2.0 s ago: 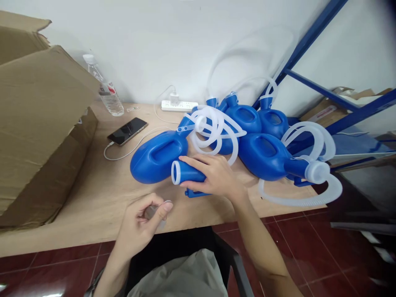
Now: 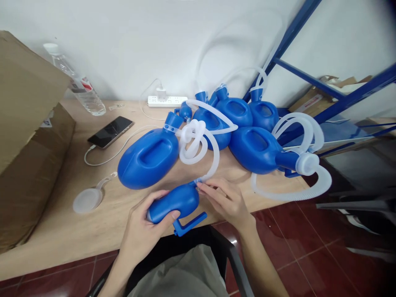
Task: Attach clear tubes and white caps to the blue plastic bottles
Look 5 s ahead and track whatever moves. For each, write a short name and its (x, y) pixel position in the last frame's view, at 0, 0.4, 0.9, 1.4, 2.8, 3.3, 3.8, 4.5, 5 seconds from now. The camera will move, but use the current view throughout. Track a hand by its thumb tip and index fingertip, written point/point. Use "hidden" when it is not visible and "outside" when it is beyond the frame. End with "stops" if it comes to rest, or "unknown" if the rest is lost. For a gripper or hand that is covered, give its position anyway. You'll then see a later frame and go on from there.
small blue spouted bottle with hook handle: (176, 204) (173, 205) (172, 206) (166, 207) (159, 225) hidden hidden (106, 159) (93, 164)
white rim ring: hidden (142, 215) (141, 216) (134, 223) (122, 252) hidden hidden hidden (81, 182)
coiled clear tube: (197, 144) (196, 142) (196, 142) (195, 141) (194, 148) (194, 149) (202, 149) (194, 164) (192, 166)
left hand: (176, 208)/(168, 194) (171, 208)/(166, 197) (169, 208)/(163, 198) (163, 207)/(156, 199) (152, 237)/(151, 211) unknown
right hand: (206, 189)/(194, 183) (197, 187)/(189, 185) (202, 181)/(193, 182) (193, 183)/(188, 179) (192, 201)/(200, 194) (204, 207)/(211, 202) (192, 201)/(199, 185) (174, 136)/(184, 136) (169, 133)/(177, 141)

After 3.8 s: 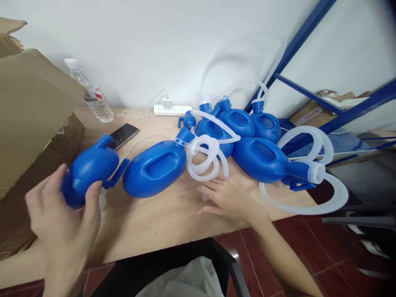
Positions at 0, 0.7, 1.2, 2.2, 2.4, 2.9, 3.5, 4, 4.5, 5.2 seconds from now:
small blue spouted bottle with hook handle: hidden (112, 166) (100, 171) stops
white cap with strap: (102, 200) (102, 200) (102, 200) (102, 200) (102, 200) (102, 200) (102, 200) (102, 200) (102, 200) (96, 205)
coiled clear tube: (206, 159) (198, 174) (197, 177) (200, 174) (200, 174) (202, 167) (200, 161) (203, 168) (203, 164) (219, 188)
large blue plastic bottle: (155, 167) (155, 167) (154, 169) (160, 184) (161, 185) (166, 182) (155, 182) (160, 167) (155, 164) (155, 164)
right hand: (195, 211)/(202, 195) (179, 146)/(188, 145) (174, 142)/(182, 151) (171, 142)/(174, 149) (169, 143)/(173, 147) (169, 146)/(173, 147) (200, 138)/(201, 149) (231, 141)/(226, 151) (234, 140)/(227, 150) (224, 162)/(222, 161)

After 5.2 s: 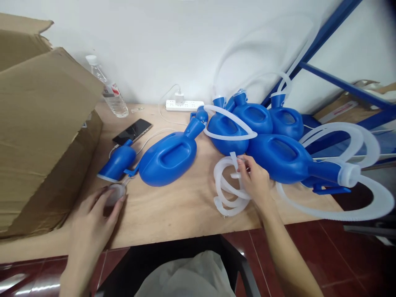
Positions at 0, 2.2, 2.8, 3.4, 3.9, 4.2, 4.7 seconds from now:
small blue spouted bottle with hook handle: (118, 163) (192, 270) (206, 253) (280, 195) (233, 173) (219, 173) (190, 170)
white rim ring: (107, 178) (182, 267) hidden hidden (120, 172) stops
coiled clear tube: (231, 186) (220, 177) stops
large blue plastic bottle: (168, 158) (168, 158) (168, 158) (168, 158) (168, 158) (168, 157) (158, 151)
right hand: (238, 160)/(236, 158) (192, 289)/(185, 260) (206, 266)/(208, 223) (300, 199)/(286, 165) (239, 175)/(245, 158) (228, 176)/(219, 166) (185, 182)/(190, 157)

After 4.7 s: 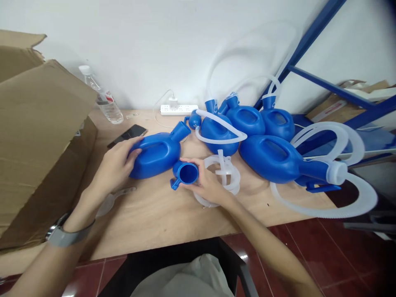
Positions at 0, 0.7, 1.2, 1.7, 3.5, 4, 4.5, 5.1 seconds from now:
small blue spouted bottle with hook handle: (186, 173) (182, 171) (181, 170) (182, 176) (204, 178) (202, 176) (199, 176) (165, 185)
white rim ring: (116, 178) (116, 178) (117, 177) (125, 174) (207, 157) (202, 156) (201, 153) (169, 163)
large blue plastic bottle: (152, 156) (164, 148) stops
left hand: (141, 147)/(144, 138) (115, 175)/(119, 167) (120, 180)/(125, 178) (130, 173)/(130, 175) (213, 170)/(212, 157) (203, 165)/(206, 152) (184, 172)/(187, 154) (162, 193)/(163, 172)
right hand: (179, 186)/(184, 161) (170, 182)/(175, 155) (171, 178)/(173, 161) (172, 186)/(170, 165) (197, 168)/(204, 149) (208, 165)/(203, 150) (205, 166)/(209, 150) (210, 186)/(217, 161)

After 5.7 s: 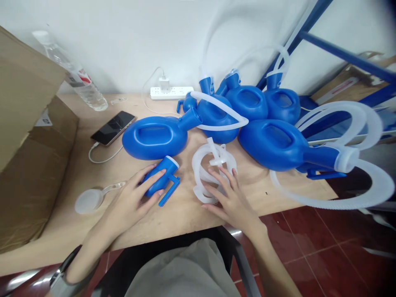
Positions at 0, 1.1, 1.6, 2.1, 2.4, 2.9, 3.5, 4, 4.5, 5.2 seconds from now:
small blue spouted bottle with hook handle: (158, 180) (170, 182) (170, 182) (170, 182) (170, 182) (169, 187) (178, 201) (153, 205) (184, 218) (179, 227)
white cap with strap: (89, 201) (89, 201) (123, 190) (162, 176) (157, 175) (151, 182) (170, 174) (138, 189) (162, 205) (157, 218)
white rim ring: (173, 162) (191, 178) (191, 178) (191, 178) (185, 174) (175, 167) hidden hidden hidden hidden
left hand: (160, 190)/(166, 170) (134, 197)/(138, 177) unknown
right hand: (203, 202)/(202, 185) (221, 200)/(216, 194) (213, 199)/(210, 196) (195, 192)/(196, 174) (180, 188)/(179, 176) (177, 190)/(181, 151) (175, 187)/(171, 152) (153, 262)/(156, 174) (179, 208)/(170, 184) (180, 215)/(175, 169)

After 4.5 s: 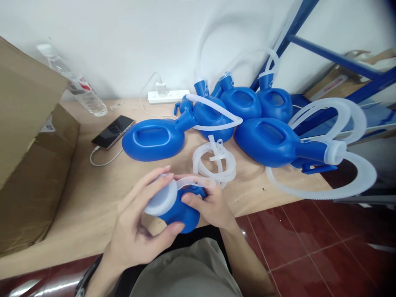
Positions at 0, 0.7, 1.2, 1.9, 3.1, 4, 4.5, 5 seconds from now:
small blue spouted bottle with hook handle: (181, 210) (177, 220) (180, 222) (177, 214) (180, 216) (174, 213) (176, 212) (182, 210)
white cap with strap: (160, 196) (155, 206) (161, 207) (156, 197) (152, 219) (158, 212) (162, 216) (165, 218)
left hand: (182, 213)/(173, 176) (160, 221)/(170, 188) (176, 212)/(174, 191) (171, 206)/(182, 191) (171, 203)/(172, 207) (178, 211)/(190, 205) (181, 208)/(191, 207) (184, 205)/(186, 213)
right hand: (176, 201)/(168, 181) (178, 208)/(172, 167) (177, 204)/(172, 171) (175, 201)/(176, 182) (184, 213)/(176, 202) (190, 200)/(190, 204) (189, 202)/(189, 206) (192, 201)/(188, 203)

